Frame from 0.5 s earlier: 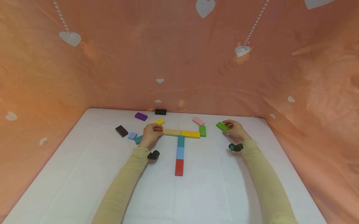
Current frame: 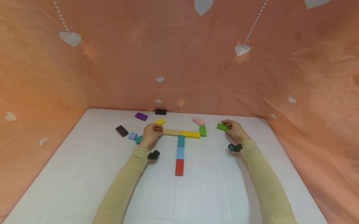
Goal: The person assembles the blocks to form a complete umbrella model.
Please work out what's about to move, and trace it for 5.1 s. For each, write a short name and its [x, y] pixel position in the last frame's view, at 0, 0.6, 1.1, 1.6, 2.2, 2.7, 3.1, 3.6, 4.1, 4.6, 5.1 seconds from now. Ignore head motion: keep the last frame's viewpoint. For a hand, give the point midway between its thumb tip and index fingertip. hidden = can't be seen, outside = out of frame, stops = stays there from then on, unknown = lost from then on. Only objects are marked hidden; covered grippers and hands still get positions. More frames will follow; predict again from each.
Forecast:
green rectangular block: [223, 127] [223, 127] [218, 117] [200, 113] [188, 115] [185, 117] [183, 119] [184, 119] [184, 119] [186, 117] [187, 117]
right hand: [222, 127] [221, 127] [212, 118] [194, 114] [183, 116] [183, 117] [181, 119] [182, 117] [186, 117] [187, 115] [189, 115]

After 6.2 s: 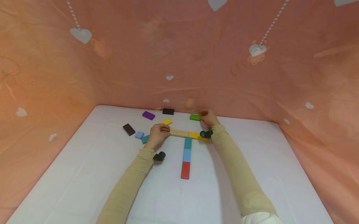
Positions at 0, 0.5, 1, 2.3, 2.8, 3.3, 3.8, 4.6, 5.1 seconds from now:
left hand: [168, 131] [168, 131] [168, 131] [168, 130] [166, 127] [156, 121] [158, 121] [162, 122] [161, 123]
right hand: [197, 115] [197, 116] [198, 114] [210, 128] stops

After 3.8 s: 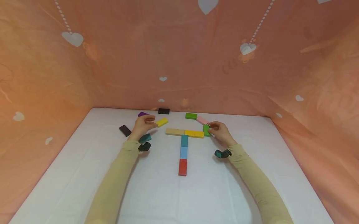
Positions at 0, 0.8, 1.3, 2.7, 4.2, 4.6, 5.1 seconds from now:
left hand: [154, 121] [157, 123] [157, 124] [158, 126] stops

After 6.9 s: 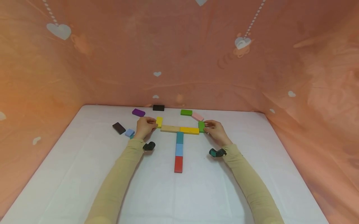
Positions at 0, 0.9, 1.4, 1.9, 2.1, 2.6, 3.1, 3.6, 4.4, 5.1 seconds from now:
black rectangular block: [159, 108] [159, 108] [159, 108] [161, 109] [162, 111] [162, 111] [161, 110] [163, 111] stops
left hand: [154, 123] [155, 108] [156, 108] [156, 108] [156, 109] [157, 111] stops

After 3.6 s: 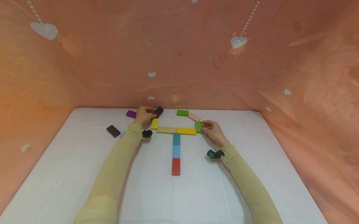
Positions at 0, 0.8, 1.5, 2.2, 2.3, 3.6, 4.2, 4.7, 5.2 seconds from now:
left hand: [153, 113] [153, 114] [153, 114] [153, 113] [152, 114] [151, 114] [137, 110] [134, 114] [134, 116]

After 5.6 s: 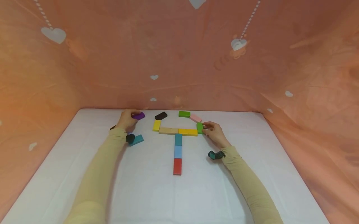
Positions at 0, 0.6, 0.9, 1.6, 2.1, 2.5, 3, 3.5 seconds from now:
purple rectangular block: [139, 116] [162, 112] [171, 115] [172, 115] stops
left hand: [136, 116] [159, 112] [169, 116] [169, 115] stops

